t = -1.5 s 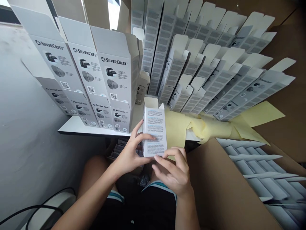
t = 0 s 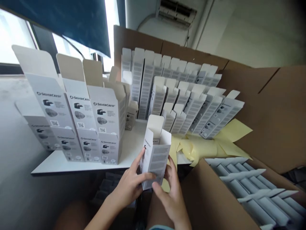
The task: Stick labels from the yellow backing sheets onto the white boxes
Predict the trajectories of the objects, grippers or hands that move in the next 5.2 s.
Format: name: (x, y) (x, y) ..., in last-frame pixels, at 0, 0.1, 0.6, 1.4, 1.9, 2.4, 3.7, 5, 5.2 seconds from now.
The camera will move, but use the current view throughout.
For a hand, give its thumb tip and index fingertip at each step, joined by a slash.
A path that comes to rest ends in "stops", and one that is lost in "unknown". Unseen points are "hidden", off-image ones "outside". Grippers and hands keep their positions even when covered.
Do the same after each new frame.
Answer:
white SilverCrest box: (156, 157) (162, 153) (199, 118) (192, 101) (189, 100) (191, 100) (185, 103) (183, 100) (183, 100)
left hand: (146, 178)/(154, 177) (148, 173)/(159, 164) (150, 162)/(151, 150) (156, 168)/(152, 154) stops
right hand: (155, 181)/(169, 156) (150, 177)/(171, 155) (185, 126)/(202, 125) (180, 111)/(197, 107) (176, 110)/(194, 106) (179, 110)/(198, 105) (175, 110)/(193, 106) (119, 138)/(131, 115) (111, 129)/(124, 113)

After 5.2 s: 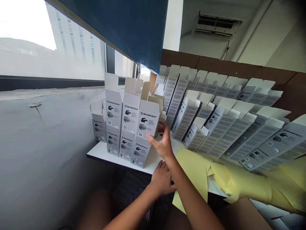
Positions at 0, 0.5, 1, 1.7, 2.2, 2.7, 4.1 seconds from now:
white SilverCrest box: (149, 119) (168, 111) (180, 154) (169, 152) stops
yellow backing sheet: (194, 179) (194, 179) (194, 179) (195, 187) (193, 198) outside outside
left hand: (180, 183)/(178, 167) (182, 186)/(177, 170) (176, 188)/(163, 153) (165, 172)/(156, 151) (166, 197)/(162, 185) outside/(168, 229) outside
right hand: (148, 135)/(159, 122) (161, 123)/(175, 113) (173, 162)/(189, 157) (203, 204)/(201, 199) (198, 226)/(195, 212) outside outside

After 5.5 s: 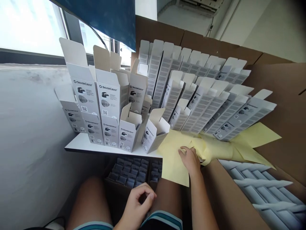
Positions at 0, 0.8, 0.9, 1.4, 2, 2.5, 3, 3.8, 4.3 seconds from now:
white SilverCrest box: (155, 134) (155, 134) (155, 134) (165, 145) (157, 151) (155, 146) stops
yellow backing sheet: (175, 160) (178, 151) stops
left hand: (155, 191)/(155, 202) (154, 158)/(149, 144) (155, 154)/(144, 136) (158, 159)/(159, 143) (160, 181)/(160, 162) (158, 173)/(159, 155) stops
right hand: (180, 149)/(180, 148) (177, 169)/(177, 173) (177, 168)/(176, 171) (170, 180)/(168, 184) (177, 177)/(175, 176) (169, 170)/(163, 169) (166, 175)/(158, 175) (168, 175)/(163, 175) (165, 176)/(158, 176)

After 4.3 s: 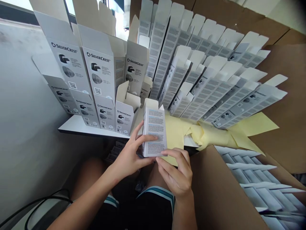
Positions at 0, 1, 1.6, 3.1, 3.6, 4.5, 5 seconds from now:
white SilverCrest box: (154, 132) (162, 140) (171, 109) (170, 97) (171, 100) stops
white SilverCrest box: (126, 116) (126, 116) (126, 116) (126, 116) (126, 116) (152, 124) (148, 118)
left hand: (154, 157)/(156, 140) (155, 163)/(161, 153) (150, 143)/(148, 124) (158, 127)/(160, 121) unknown
right hand: (162, 159)/(155, 160) (160, 165)/(178, 137) (165, 124)/(171, 110) (165, 107)/(175, 105) (139, 119)/(147, 105) (148, 131)/(166, 118) (174, 158)/(172, 145)

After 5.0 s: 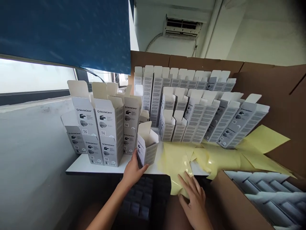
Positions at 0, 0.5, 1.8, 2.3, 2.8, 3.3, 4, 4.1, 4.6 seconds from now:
yellow backing sheet: (176, 166) (178, 170) (170, 190) (182, 197) (186, 200) (183, 200) (180, 202) (180, 201) (188, 183)
left hand: (146, 164)/(136, 149) (154, 187)/(154, 184) (156, 199)/(151, 194) (165, 214)/(168, 213) outside/(171, 228) (164, 229)/outside outside outside (155, 209)/(157, 221)
right hand: (183, 194)/(177, 177) (182, 199)/(180, 184) (189, 226)/(176, 207) (173, 228)/(174, 212) outside/(170, 216) outside/(164, 222) outside/(159, 227) outside/(158, 228) (180, 204)/(179, 194)

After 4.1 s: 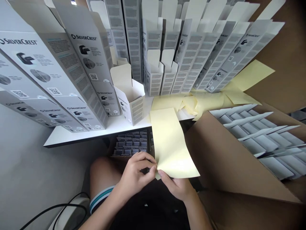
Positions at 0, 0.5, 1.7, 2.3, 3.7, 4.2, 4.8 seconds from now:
white SilverCrest box: (130, 102) (130, 102) (130, 102) (132, 102) (132, 115) stops
yellow backing sheet: (171, 144) (178, 126) (159, 116) stops
left hand: (155, 166)/(158, 171) (148, 154)/(151, 160) (146, 150)/(146, 142) (134, 121)/(117, 104) (142, 145)/(139, 128) stops
right hand: (160, 172)/(152, 164) (170, 144)/(169, 137) (151, 145)/(151, 149) (156, 141)/(156, 145) (156, 143)/(143, 145) (148, 146)/(138, 149) (153, 144)/(142, 146)

